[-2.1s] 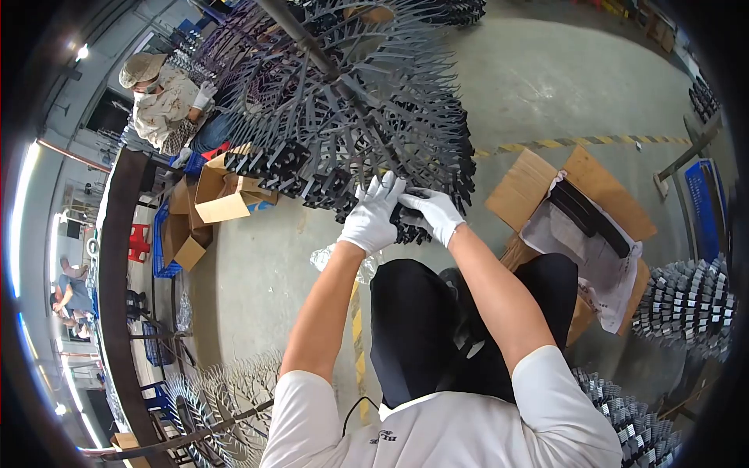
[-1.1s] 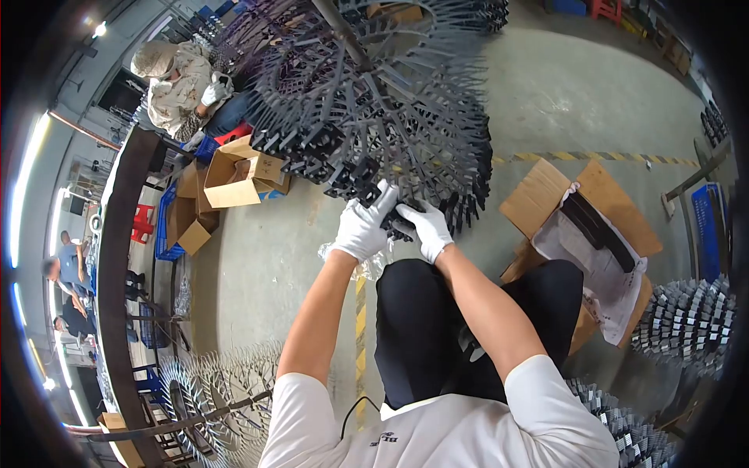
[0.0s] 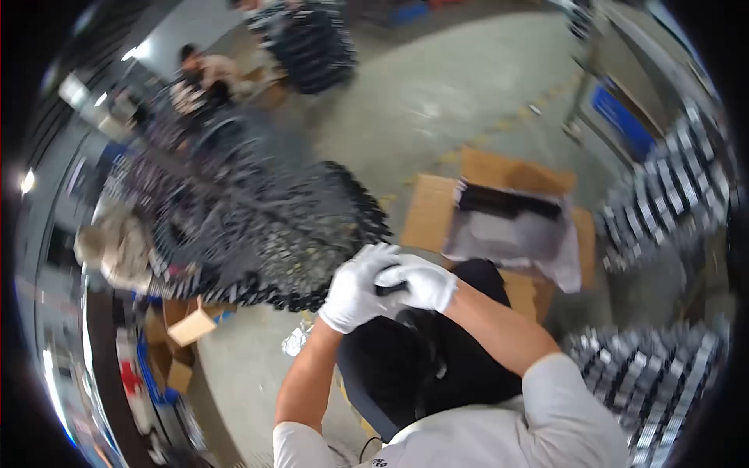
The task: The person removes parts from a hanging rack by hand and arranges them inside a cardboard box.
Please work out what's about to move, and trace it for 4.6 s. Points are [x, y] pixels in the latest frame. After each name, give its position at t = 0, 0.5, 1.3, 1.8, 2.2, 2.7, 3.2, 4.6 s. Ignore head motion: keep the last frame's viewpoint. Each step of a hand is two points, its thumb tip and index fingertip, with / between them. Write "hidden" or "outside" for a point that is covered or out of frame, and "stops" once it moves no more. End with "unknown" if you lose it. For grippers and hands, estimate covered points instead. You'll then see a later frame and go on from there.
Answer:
grey pronged hanging rack: [240, 208] [240, 208] [240, 208] [240, 208] [240, 208] [252, 206] [250, 220] [242, 219]
stack of small black plates: [390, 284] [475, 211] [521, 218] [523, 215] hidden hidden hidden hidden
stack of small black plates: hidden hidden hidden hidden hidden hidden [222, 286] [223, 255]
left hand: [404, 296]/[397, 259] [457, 234]/[452, 187] [432, 253]/[432, 231] [379, 270]/[382, 252] [324, 291]/[322, 274] [209, 244]/[202, 238] [222, 278]/[211, 278] [225, 235]/[223, 257]
right hand: [383, 277]/[370, 267] [478, 212]/[478, 215] [518, 218]/[523, 224] [517, 212]/[521, 215] [364, 213]/[363, 220] [249, 295]/[258, 293] [206, 301]/[215, 298] [223, 266]/[234, 266]

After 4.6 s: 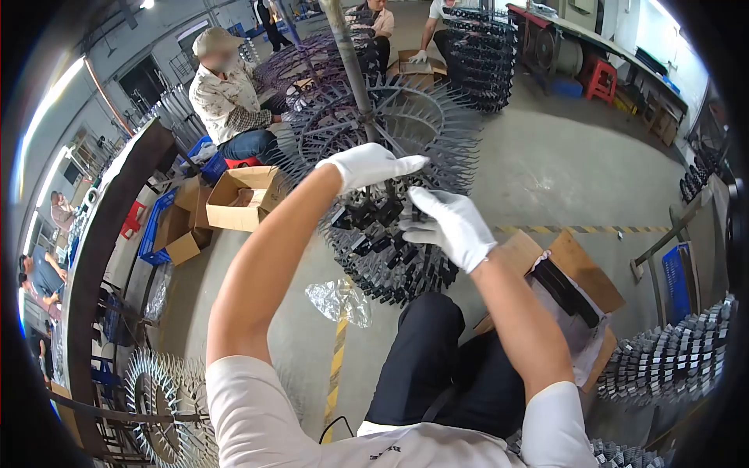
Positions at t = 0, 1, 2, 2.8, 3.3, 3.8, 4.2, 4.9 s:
stack of small black plates: [404, 181] [400, 175] [363, 172] [468, 289] [521, 280] [581, 323] [578, 319] [578, 315]
left hand: [424, 169]/[383, 183] [424, 169]/[401, 174] [376, 179]/[374, 169] [451, 321]/[451, 290] [510, 289]/[523, 267] [522, 296]/[529, 273] [522, 295]/[529, 278] [523, 294]/[530, 280]
right hand: [416, 190]/[409, 197] [412, 181]/[404, 182] [379, 205]/[382, 201] [466, 273]/[453, 261] [507, 284]/[509, 279] [580, 316]/[584, 326] [576, 320]/[577, 322] [579, 313]/[574, 317]

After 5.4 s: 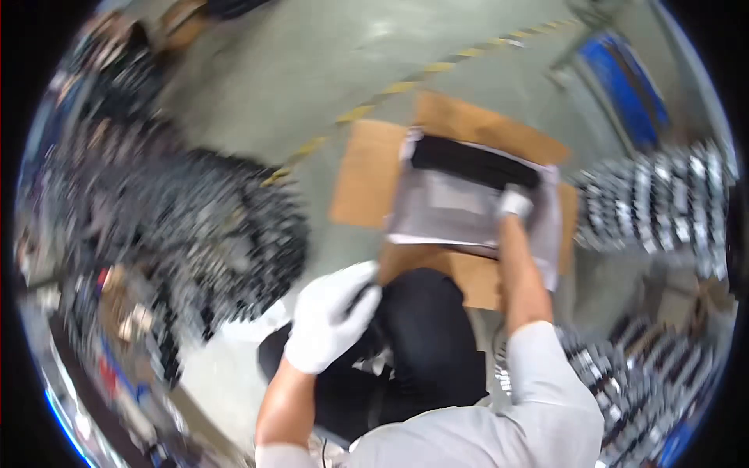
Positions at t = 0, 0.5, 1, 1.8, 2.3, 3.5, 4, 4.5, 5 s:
stack of small black plates: hidden hidden [149, 322] [165, 353] [164, 362] [169, 392] [300, 399] [510, 203] [528, 193]
left hand: [376, 294]/[372, 270] [190, 377]/[163, 369] [181, 336]/[118, 285] [195, 359]/[127, 307] [191, 370]/[129, 322] [177, 386]/[133, 360] [333, 394]/[302, 375] [397, 298]/[384, 241] [371, 275]/[365, 233]
right hand: [508, 185]/[509, 190] [289, 218]/[288, 212] [128, 297]/[132, 290] [155, 298]/[165, 290] [157, 330]/[162, 317] [183, 372]/[182, 358] [282, 420]/[271, 394] [506, 198]/[513, 197] [523, 190]/[528, 186]

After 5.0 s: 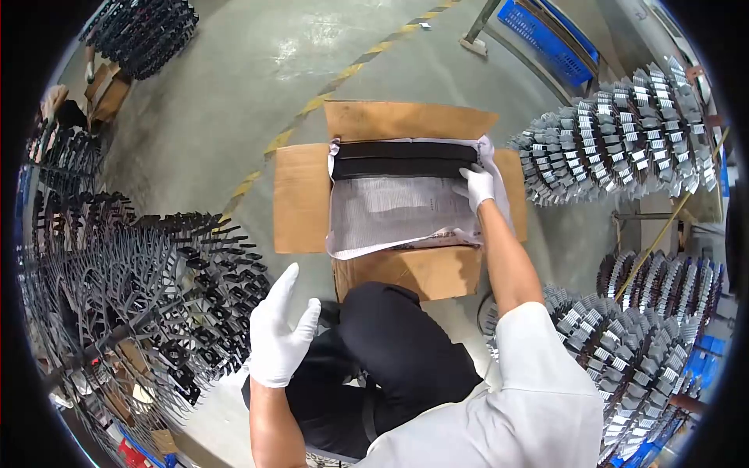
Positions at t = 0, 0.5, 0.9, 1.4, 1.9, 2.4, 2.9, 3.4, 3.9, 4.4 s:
stack of small black plates: hidden hidden hidden hidden [185, 378] [186, 390] [186, 393] [193, 406] [261, 389] [344, 250]
left hand: [313, 305]/[294, 267] [304, 340]/[291, 310] [241, 426]/[231, 415] [214, 439]/[191, 427] [210, 387]/[148, 354] [213, 402]/[153, 372] [210, 402]/[156, 374] [205, 408]/[159, 385] [282, 379]/[244, 371] [338, 305]/[303, 243]
right hand: [460, 169]/[466, 163] [460, 166]/[460, 164] [459, 159]/[463, 160] [213, 324]/[214, 301] [161, 363]/[165, 351] [168, 380]/[166, 366] [173, 363]/[174, 352] [184, 385]/[184, 377] [261, 428]/[240, 386] [349, 265]/[351, 251]

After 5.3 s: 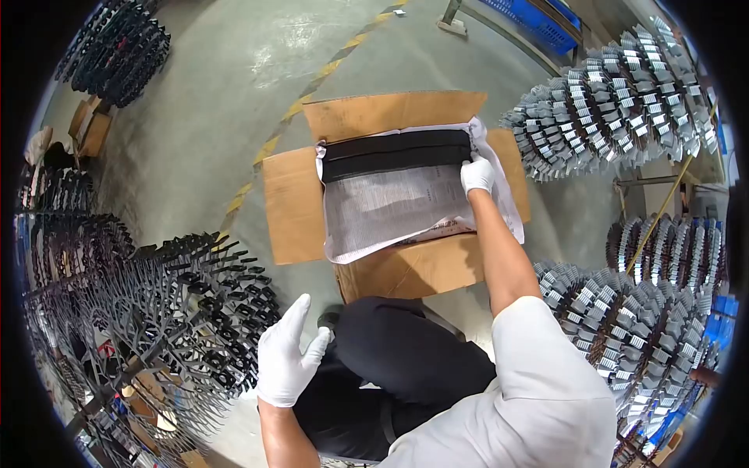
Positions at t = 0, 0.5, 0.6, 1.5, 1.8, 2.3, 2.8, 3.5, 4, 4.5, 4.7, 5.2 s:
stack of small black plates: hidden hidden hidden hidden hidden hidden [221, 384] [224, 390] [263, 409] [409, 230] [456, 175] [479, 160]
left hand: [324, 336]/[305, 298] [325, 338]/[309, 310] [323, 338]/[307, 311] [310, 353]/[295, 327] [313, 351]/[297, 328] [261, 412]/[250, 400] [230, 402]/[193, 380] [226, 400]/[200, 376] [301, 398]/[248, 378] [420, 252]/[403, 219] [407, 210]/[396, 175] [431, 232]/[433, 210]
right hand: [465, 160]/[471, 154] [465, 159]/[465, 149] [466, 161]/[465, 152] [469, 158]/[469, 156] [470, 159]/[470, 154] [415, 149]/[410, 144] [204, 376]/[212, 366] [212, 392]/[211, 384] [263, 435]/[254, 419] [408, 236]/[411, 228] [455, 181]/[457, 183] [478, 162]/[488, 163]

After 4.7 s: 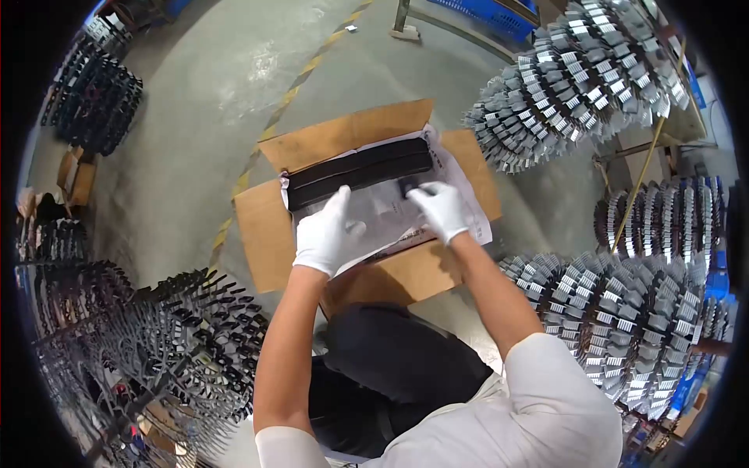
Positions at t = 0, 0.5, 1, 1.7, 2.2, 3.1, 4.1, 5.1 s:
stack of small black plates: [411, 186] [438, 165] [397, 196] [390, 209] [383, 203] [396, 240] [393, 241] [346, 229]
small black plate: hidden hidden hidden hidden [402, 201] [437, 184] [435, 170] hidden
left hand: [363, 228]/[348, 197] [398, 244]/[398, 222] [401, 212]/[390, 192] [403, 222]/[394, 199] [397, 209]/[385, 195] [405, 251]/[398, 239] [404, 248]/[395, 239] [354, 234]/[342, 213]
right hand: [409, 192]/[414, 193] [437, 167]/[448, 166] [393, 204]/[402, 203] [399, 211]/[400, 217] [410, 204]/[411, 207] [434, 176]/[435, 176] [435, 164]/[435, 166] [345, 231]/[344, 232]

